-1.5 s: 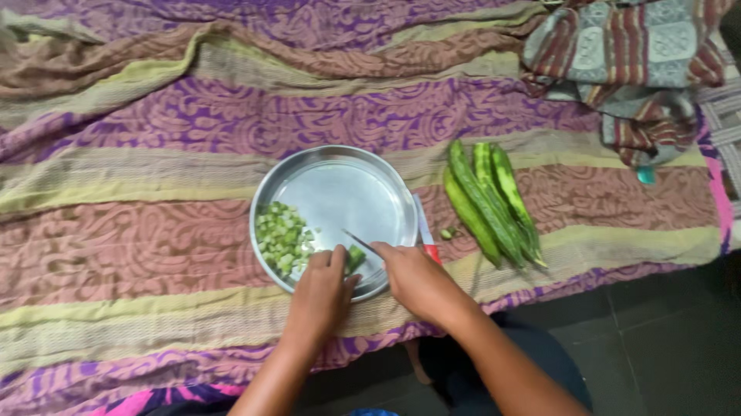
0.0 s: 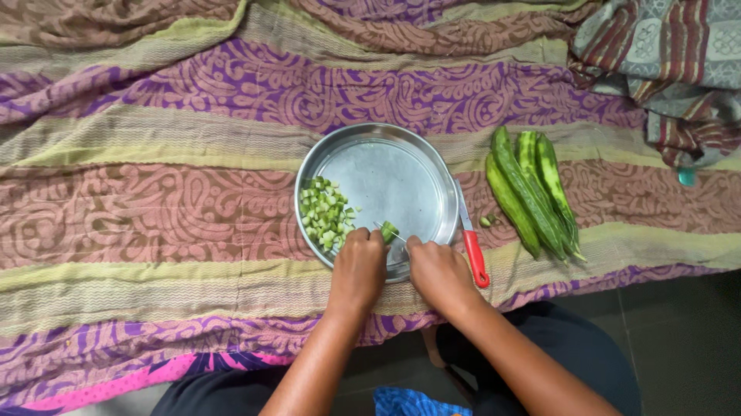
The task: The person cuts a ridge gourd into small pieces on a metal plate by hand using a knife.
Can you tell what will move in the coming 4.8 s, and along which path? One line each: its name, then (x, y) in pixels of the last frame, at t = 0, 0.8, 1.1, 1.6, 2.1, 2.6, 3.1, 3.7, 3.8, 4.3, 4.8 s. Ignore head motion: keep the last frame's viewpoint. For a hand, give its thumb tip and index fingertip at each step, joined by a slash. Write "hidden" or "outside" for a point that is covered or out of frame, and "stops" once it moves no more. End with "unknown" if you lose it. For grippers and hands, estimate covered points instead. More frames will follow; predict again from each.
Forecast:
small kitchen knife with dark blade: (401, 238) (427, 251) (435, 224) (404, 240) (398, 235) (392, 239) (404, 245) (434, 229) (420, 236) (402, 243) (396, 240)
round ridge gourd slice: hidden (408, 234) (418, 217) stops
round ridge gourd slice: hidden hidden hidden hidden hidden hidden (386, 229) (418, 228) stops
right hand: (418, 252)/(418, 252) (450, 264)/(448, 269) (448, 237)/(452, 243) (417, 251)/(423, 254) (419, 252)/(418, 249) (411, 254)/(411, 251) (425, 262)/(425, 260) (446, 244)/(453, 252) (433, 247)/(438, 253) (416, 255)/(424, 257) (418, 260)/(417, 255)

